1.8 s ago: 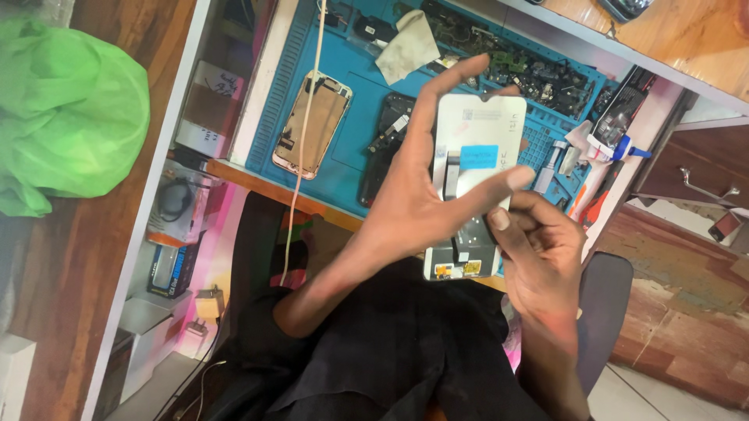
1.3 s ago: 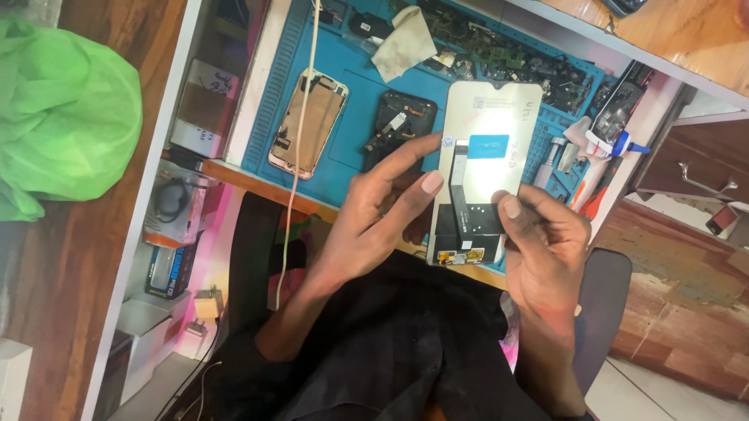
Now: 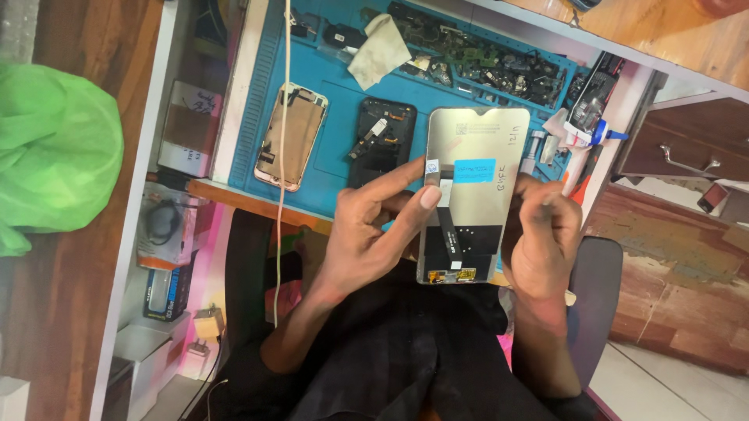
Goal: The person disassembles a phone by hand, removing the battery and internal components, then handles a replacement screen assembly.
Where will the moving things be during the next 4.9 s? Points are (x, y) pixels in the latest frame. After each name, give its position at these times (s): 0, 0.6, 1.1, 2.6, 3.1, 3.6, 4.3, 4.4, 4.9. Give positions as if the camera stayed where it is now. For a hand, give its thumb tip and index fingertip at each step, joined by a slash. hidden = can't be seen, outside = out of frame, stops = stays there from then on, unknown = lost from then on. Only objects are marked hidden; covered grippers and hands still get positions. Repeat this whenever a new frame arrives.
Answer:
replacement phone screen with blue sticker: (470, 195) (459, 190) (456, 190) (454, 193) (461, 195) stops
left hand: (431, 195)/(436, 153) (439, 198)/(424, 144) (436, 194)/(424, 145) (430, 199)/(419, 149) (440, 205)/(430, 155) (438, 205)/(427, 153) (441, 209)/(431, 156) stops
right hand: (544, 191)/(506, 199) (497, 172)/(479, 187) (503, 176)/(486, 195) (526, 169)/(520, 165) (473, 185)/(484, 155) (479, 186)/(487, 154) (478, 182)/(479, 139) (478, 186)/(483, 142) (482, 184)/(487, 136)

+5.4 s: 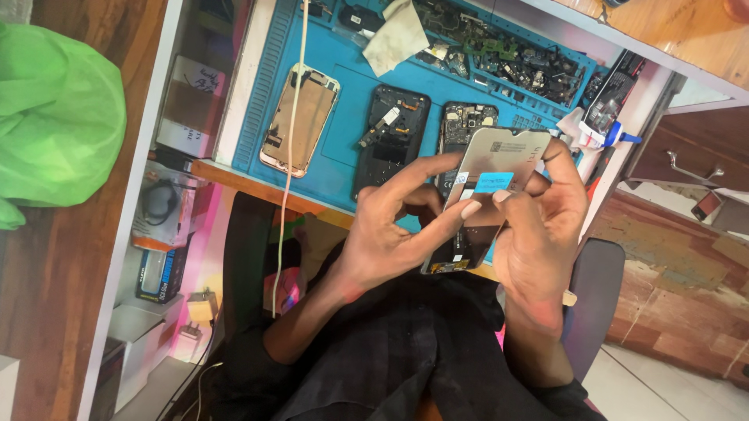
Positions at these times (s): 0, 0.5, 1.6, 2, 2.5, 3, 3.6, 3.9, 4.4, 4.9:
replacement phone screen with blue sticker: (486, 199) (481, 198) (491, 214) (478, 187) (471, 176) (475, 180) (484, 211) (477, 208) (473, 193) (476, 186)
left hand: (466, 211)/(460, 156) (463, 206)/(457, 151) (468, 221)/(461, 158) (452, 180)/(442, 126) (444, 172)/(433, 121) (437, 169)/(447, 135) (466, 184)/(479, 154) (459, 177)/(475, 147) (439, 165)/(458, 138) (434, 166)/(446, 147)
right hand: (502, 187)/(514, 146) (505, 202)/(518, 144) (525, 204)/(544, 139) (568, 167)/(530, 171) (487, 260)/(505, 149) (440, 248)/(498, 140) (546, 170)/(544, 134) (571, 163)/(555, 181) (550, 181)/(528, 164) (504, 191)/(501, 172)

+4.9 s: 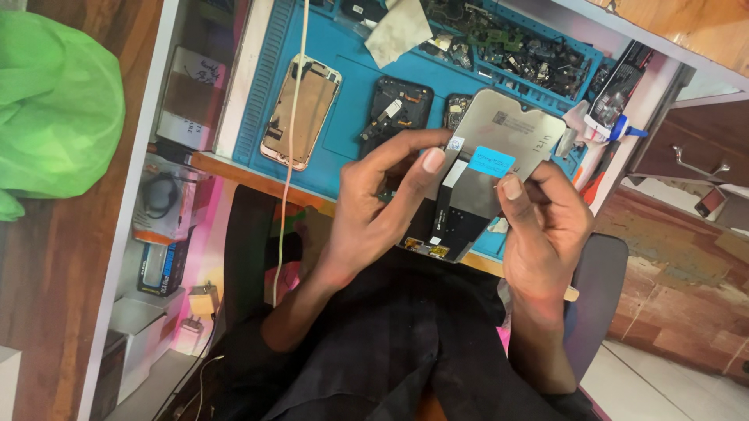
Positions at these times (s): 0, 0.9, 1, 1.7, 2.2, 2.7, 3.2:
replacement phone screen with blue sticker: (481, 178) (483, 215) (484, 221) (476, 239) (481, 245) (514, 214) (585, 158)
left hand: (438, 157)/(450, 138) (440, 203)/(446, 183) (446, 204)/(450, 183) (451, 192)/(457, 170) (458, 198)/(462, 168) (426, 151)/(478, 143) (436, 166)/(434, 129)
right hand: (509, 182)/(506, 163) (525, 236)/(526, 203) (532, 235)/(531, 206) (535, 229)/(542, 198) (549, 229)/(544, 205) (593, 164)/(559, 146) (656, 101)/(626, 119)

